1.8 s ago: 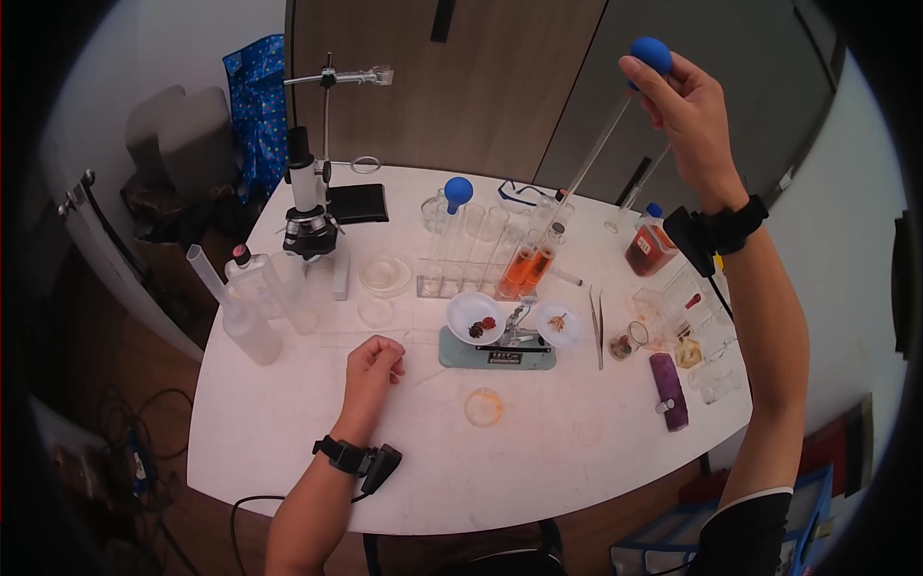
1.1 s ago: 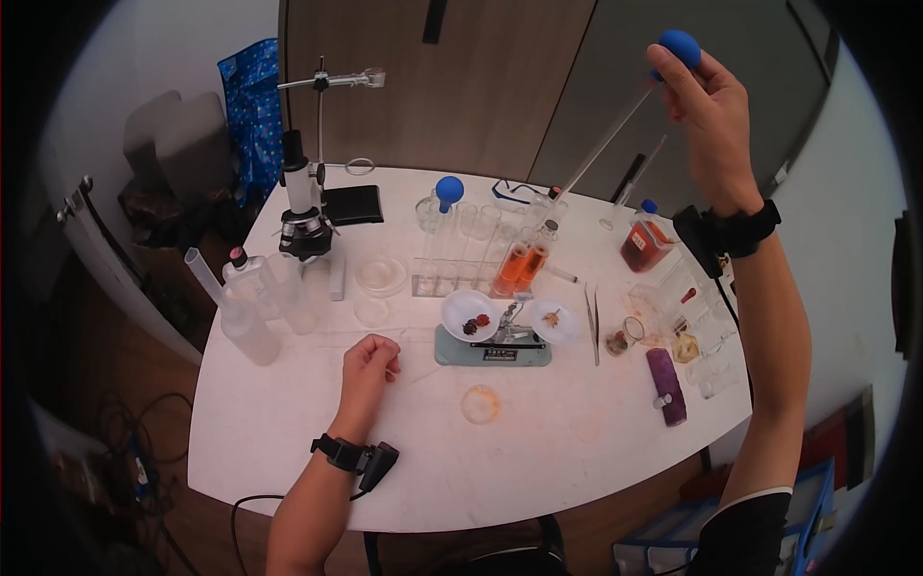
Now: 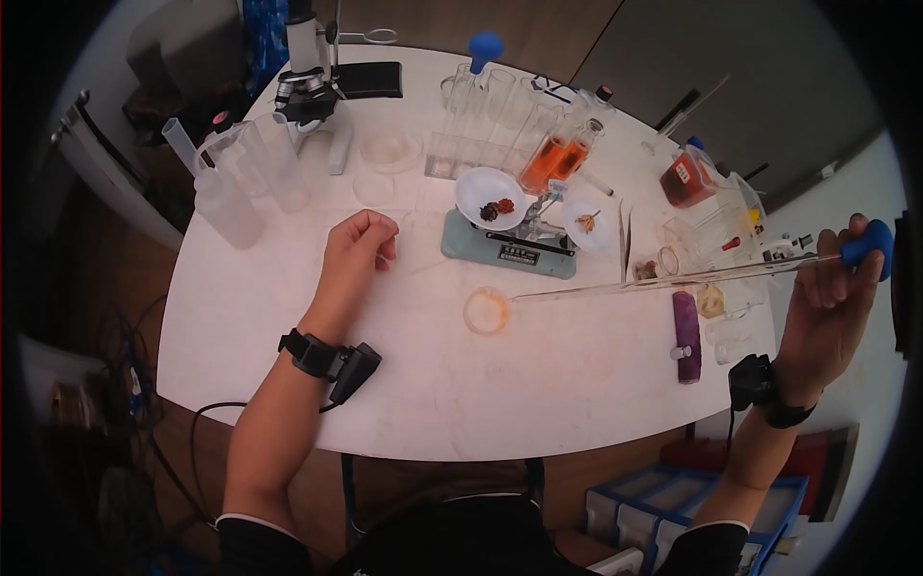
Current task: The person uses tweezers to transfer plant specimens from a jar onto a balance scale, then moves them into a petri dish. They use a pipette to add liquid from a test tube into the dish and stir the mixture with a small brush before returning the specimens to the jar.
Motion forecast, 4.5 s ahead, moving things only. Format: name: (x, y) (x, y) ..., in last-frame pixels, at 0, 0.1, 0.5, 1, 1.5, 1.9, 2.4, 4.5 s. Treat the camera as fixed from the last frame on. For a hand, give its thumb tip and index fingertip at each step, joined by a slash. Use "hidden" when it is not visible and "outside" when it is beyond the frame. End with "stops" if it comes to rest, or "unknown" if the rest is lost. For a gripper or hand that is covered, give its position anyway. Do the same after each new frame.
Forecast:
long glass pipette with blue bulb: (707, 276) (699, 274) (673, 268) (666, 268) (665, 265) (660, 263) (656, 262) (662, 288)
right hand: (872, 257)/(848, 218) (857, 257)/(829, 219) (819, 250)/(789, 215) (796, 248)/(766, 217) (787, 244)/(756, 215) (784, 242)/(753, 213) (782, 241)/(749, 215) (797, 286)/(765, 239)

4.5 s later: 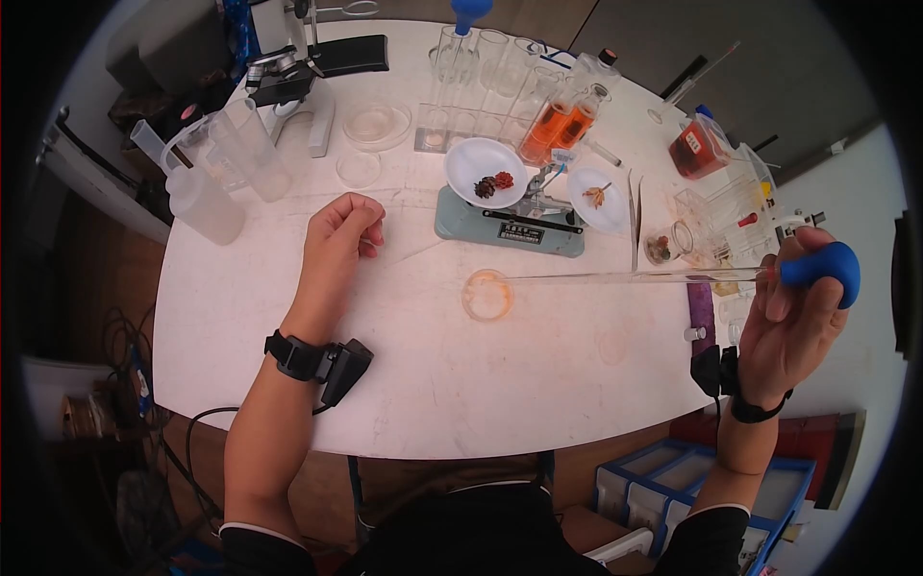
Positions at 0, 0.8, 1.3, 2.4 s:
long glass pipette with blue bulb: (687, 276) (687, 283) (688, 285) (693, 308)
right hand: (836, 285)/(800, 225) (831, 301)/(803, 237) (826, 316)/(805, 249) (830, 360)/(815, 272)

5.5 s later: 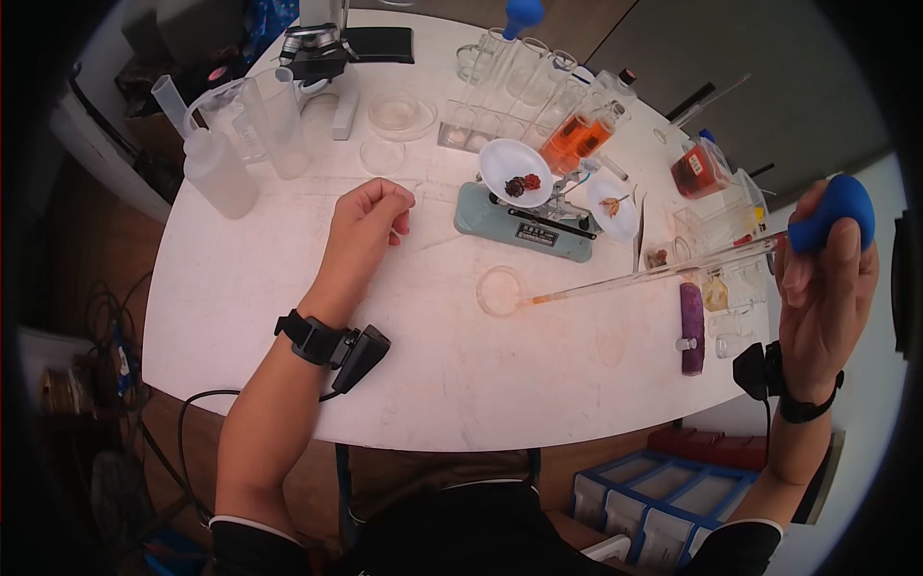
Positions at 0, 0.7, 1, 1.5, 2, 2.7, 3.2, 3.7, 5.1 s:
long glass pipette with blue bulb: (702, 262) (686, 246) (681, 249) (674, 252) (667, 242) (667, 242) (670, 241) (680, 250) (685, 284)
right hand: (846, 217)/(800, 191) (836, 188)/(784, 169) (830, 196)/(783, 183) (818, 203)/(777, 189) (807, 205)/(771, 193) (807, 212)/(774, 199) (812, 219)/(777, 200) (818, 239)/(786, 217) (820, 332)/(783, 230)

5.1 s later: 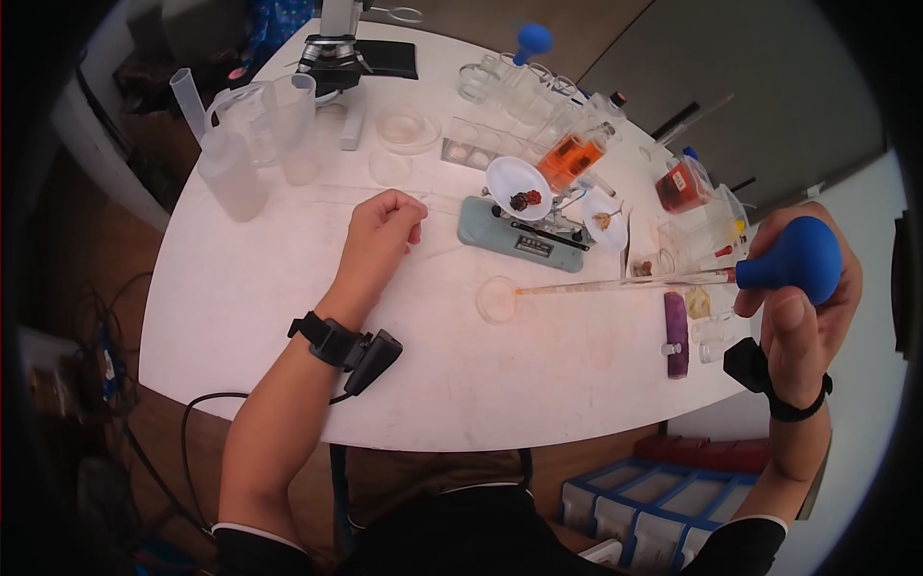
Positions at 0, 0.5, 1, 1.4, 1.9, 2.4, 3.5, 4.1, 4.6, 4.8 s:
long glass pipette with blue bulb: (678, 279) (675, 287) (677, 272) (669, 248) (655, 241) (659, 270) (729, 209) (743, 154) (737, 146) (734, 144)
right hand: (784, 304)/(756, 236) (774, 308)/(757, 245) (803, 255)/(761, 198) (796, 185)/(750, 181) (777, 182)/(745, 191) (775, 239)/(751, 237) (826, 262)/(817, 257) (831, 193)/(817, 193) (825, 173)/(810, 176) (824, 168)/(807, 170)

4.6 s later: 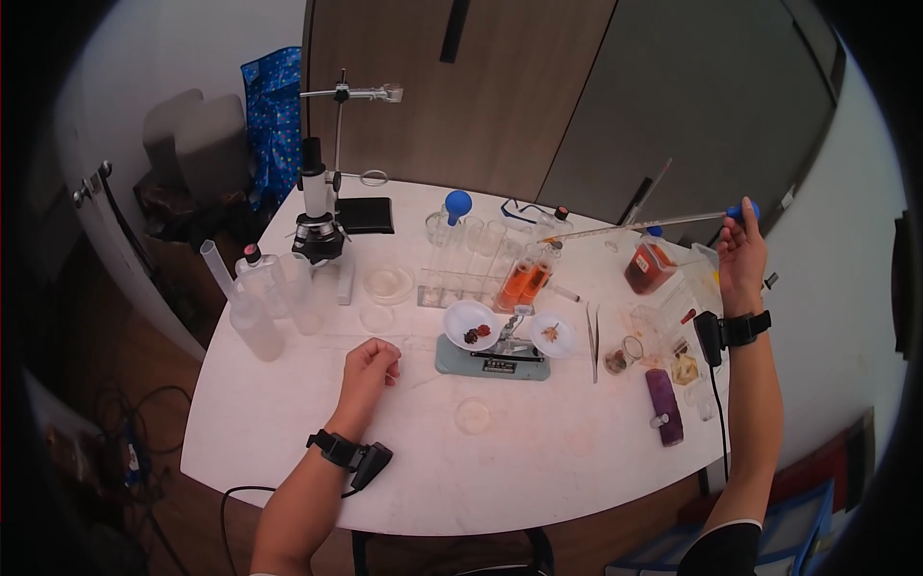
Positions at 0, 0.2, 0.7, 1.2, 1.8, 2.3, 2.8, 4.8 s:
right hand: (748, 201)/(734, 213) (743, 198)/(729, 210) (740, 195)/(726, 207) (739, 192)/(729, 205) (735, 187)/(727, 197) stops

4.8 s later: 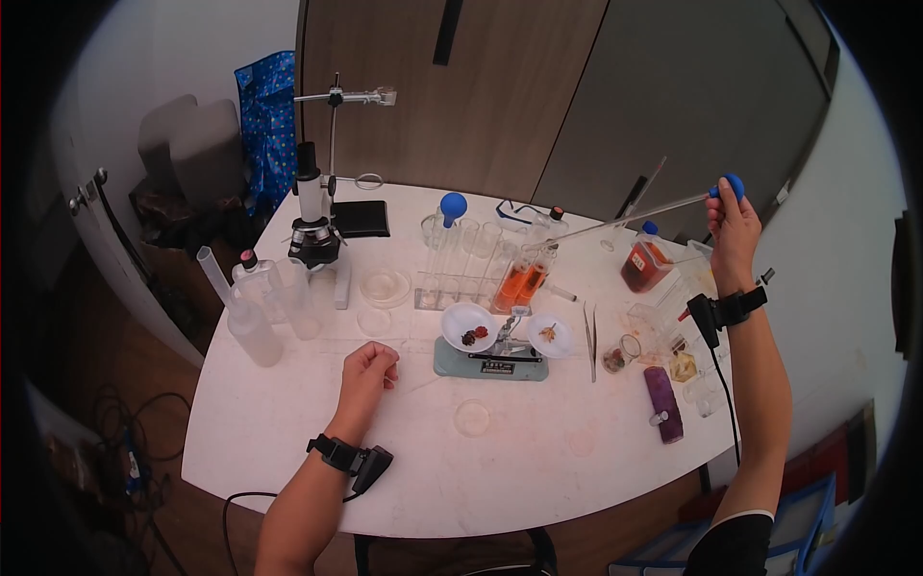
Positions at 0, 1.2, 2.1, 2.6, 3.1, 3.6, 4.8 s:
long glass pipette with blue bulb: (640, 215) (634, 384) (609, 377) (605, 365) (602, 357) (597, 354) (582, 349)
right hand: (724, 181)/(717, 190) (767, 319)/(748, 315) (724, 323)/(704, 318) (717, 301)/(698, 290) (710, 288)/(689, 279) (699, 281)/(681, 268) (673, 278)/(661, 257)

